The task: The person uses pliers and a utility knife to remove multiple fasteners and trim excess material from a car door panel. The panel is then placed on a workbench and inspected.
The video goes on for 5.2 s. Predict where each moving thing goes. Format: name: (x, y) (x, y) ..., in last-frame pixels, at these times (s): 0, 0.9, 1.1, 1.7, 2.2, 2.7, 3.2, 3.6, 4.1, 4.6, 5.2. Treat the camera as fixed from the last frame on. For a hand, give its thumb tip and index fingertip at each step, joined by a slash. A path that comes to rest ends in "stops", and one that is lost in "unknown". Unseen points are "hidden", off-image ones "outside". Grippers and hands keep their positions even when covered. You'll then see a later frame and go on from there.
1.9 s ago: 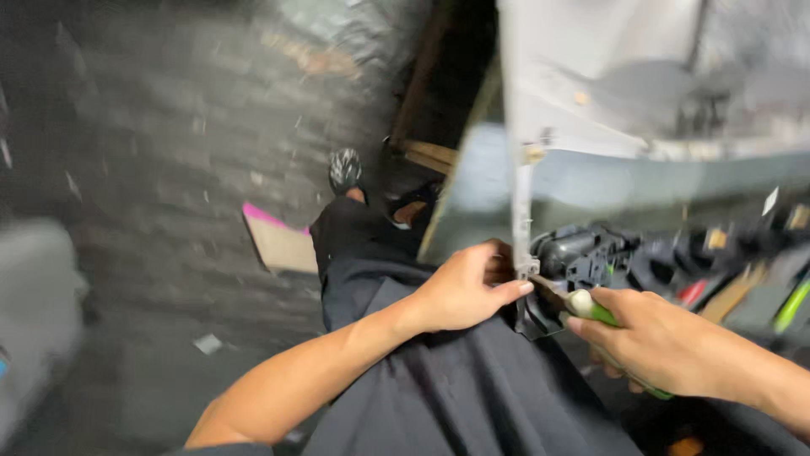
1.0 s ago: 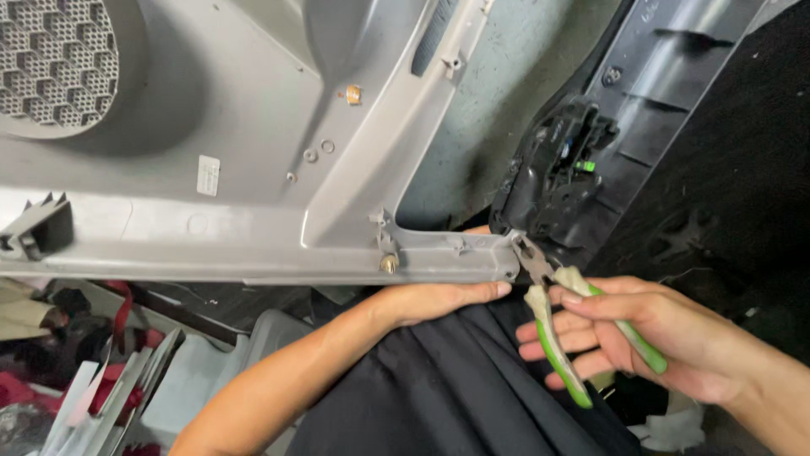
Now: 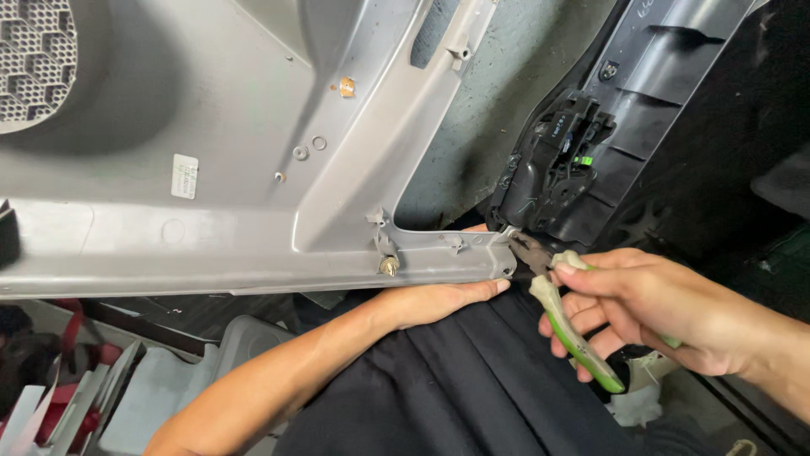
gray car door panel: (291, 108) (257, 106) (253, 100) (272, 104) (251, 123) (212, 178) hidden hidden hidden hidden outside
green-handled pliers: (561, 281) (562, 279) (561, 273) (559, 285) (549, 279) (527, 311) outside outside hidden hidden hidden
left hand: (504, 283)/(504, 246) (502, 269)/(503, 225) (501, 268)/(501, 219) (511, 277)/(520, 249) (490, 284)/(488, 238) (465, 316)/(467, 274) (196, 328)/(205, 285) (100, 419)/(106, 371) (344, 348)/(206, 401) (187, 390)/(96, 366) outside
right hand: (552, 260)/(546, 310) (566, 279)/(541, 294) (572, 264)/(541, 288) (573, 271)/(525, 297) (536, 268)/(529, 307) (523, 349)/(536, 319) (534, 306)/(518, 258) (599, 191)/(587, 165) outside unknown

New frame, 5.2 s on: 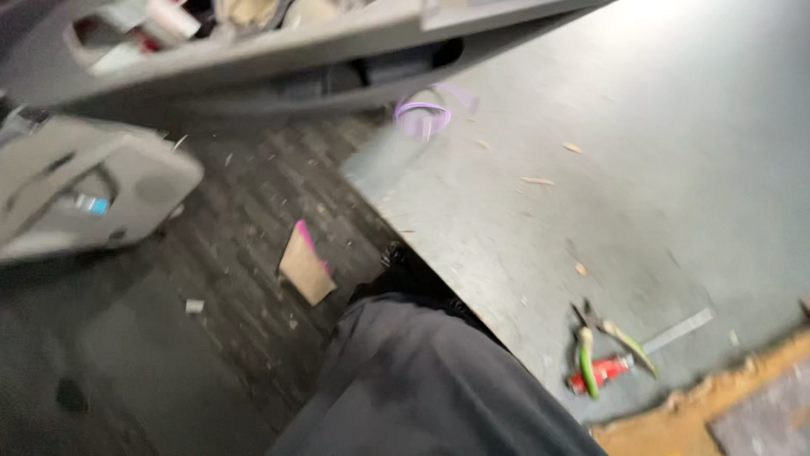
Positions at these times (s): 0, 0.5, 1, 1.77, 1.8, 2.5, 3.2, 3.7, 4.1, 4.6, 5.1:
gray car door panel: (278, 51) (304, 185) (307, 278) (24, 454) (8, 450) (199, 136) (214, 65) (274, 81) (283, 64) outside outside
coiled purple cable: (424, 114) (424, 114) (584, 129) hidden hidden hidden hidden outside stops
left hand: (284, 203)/(294, 166) (257, 299)/(254, 279) (272, 310)/(270, 305) (97, 453)/(99, 429) (89, 453)/(91, 431) (211, 150)/(211, 136) (221, 119)/(226, 121) (248, 84)/(227, 54) (261, 73)/(244, 34) (396, 171)/(412, 156) (617, 142)/(653, 127)
right hand: (619, 198)/(654, 158) (535, 167)/(565, 116) (569, 165)/(577, 128) (291, 283)/(288, 280) (282, 291)/(281, 286) (384, 168)/(390, 151) (483, 294)/(503, 280) (416, 296)/(431, 291) (399, 308)/(410, 309) (390, 299)/(391, 303) (481, 374)/(482, 370)

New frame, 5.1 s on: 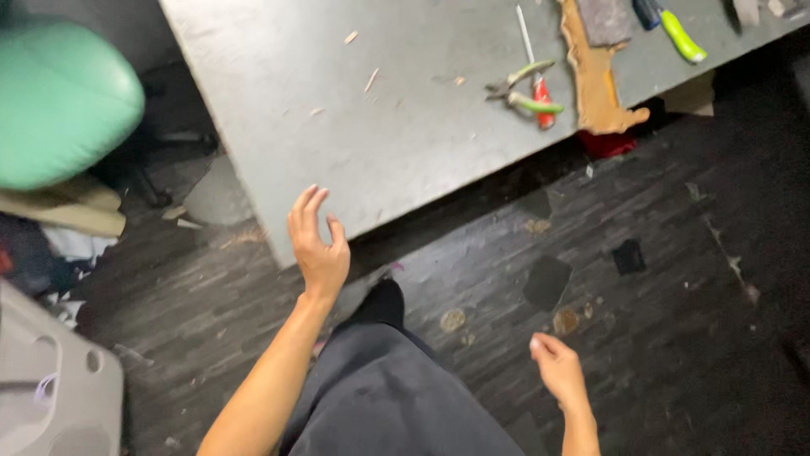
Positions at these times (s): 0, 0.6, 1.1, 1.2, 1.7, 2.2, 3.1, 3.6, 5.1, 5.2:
green-handled pliers: (519, 92) (519, 92) (528, 122) (535, 114) (577, 90) (603, 77) (687, 25) stops
red-handled screwdriver: (537, 79) (537, 79) (537, 79) (538, 91) (546, 87) (599, 44) (660, 13) stops
long gray and tan trim insert: (597, 38) (597, 38) (597, 38) (597, 38) (597, 38) (523, 6) (482, 80) (430, 121) (433, 145) (431, 157)
left hand: (330, 222)/(323, 197) (532, 198)/(537, 161) (561, 174)/(549, 162) (568, 169)/(552, 158) (539, 142)/(516, 118) (562, 134)/(541, 111) (476, 138)/(470, 147) (436, 187)/(431, 190) (454, 269)/(446, 267) (442, 279)/(434, 278)
right hand: (533, 348)/(530, 342) (527, 158)/(540, 91) (522, 151)/(495, 127) (521, 145)/(500, 119) (550, 108)/(530, 88) (575, 81)/(562, 70) (628, 52)/(633, 27) (573, 96)/(564, 82) (499, 118)/(487, 118) (500, 130)/(489, 129)

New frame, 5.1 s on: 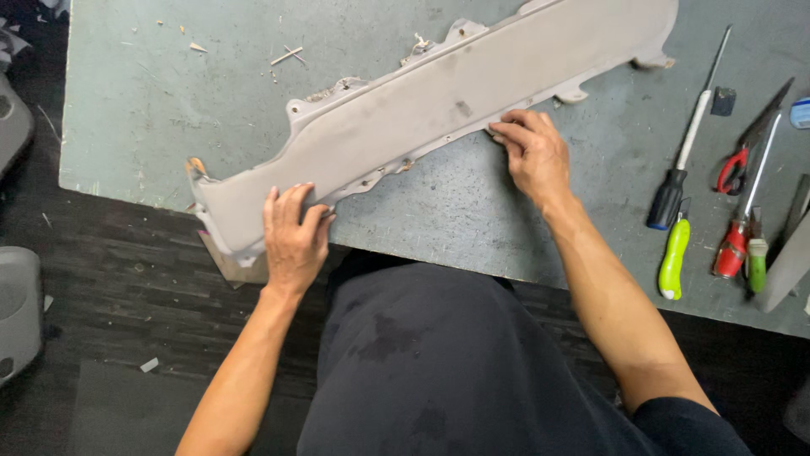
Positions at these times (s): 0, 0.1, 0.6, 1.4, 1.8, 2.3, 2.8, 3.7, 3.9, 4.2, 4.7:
long gray and tan trim insert: (437, 108) (423, 115) (371, 149) (367, 134) (392, 120) (382, 117) (383, 128) (384, 129) (383, 126) (383, 127) (371, 114)
left hand: (331, 216)/(323, 208) (315, 214)/(306, 206) (240, 197)/(222, 181) (372, 183)/(385, 157) (407, 73)/(407, 61) (401, 109)/(399, 66) (409, 115)/(402, 78) (405, 129)/(406, 84) (399, 129)/(407, 84) (395, 125)/(398, 79) (396, 119)/(395, 98)
right hand: (504, 138)/(494, 128) (491, 149)/(483, 138) (453, 196)/(450, 180) (514, 124)/(521, 101) (468, 102)/(475, 71) (464, 121)/(465, 86) (458, 121)/(464, 95) (458, 124)/(456, 106) (463, 132)/(466, 100) (479, 145)/(487, 102) (492, 142)/(497, 131)

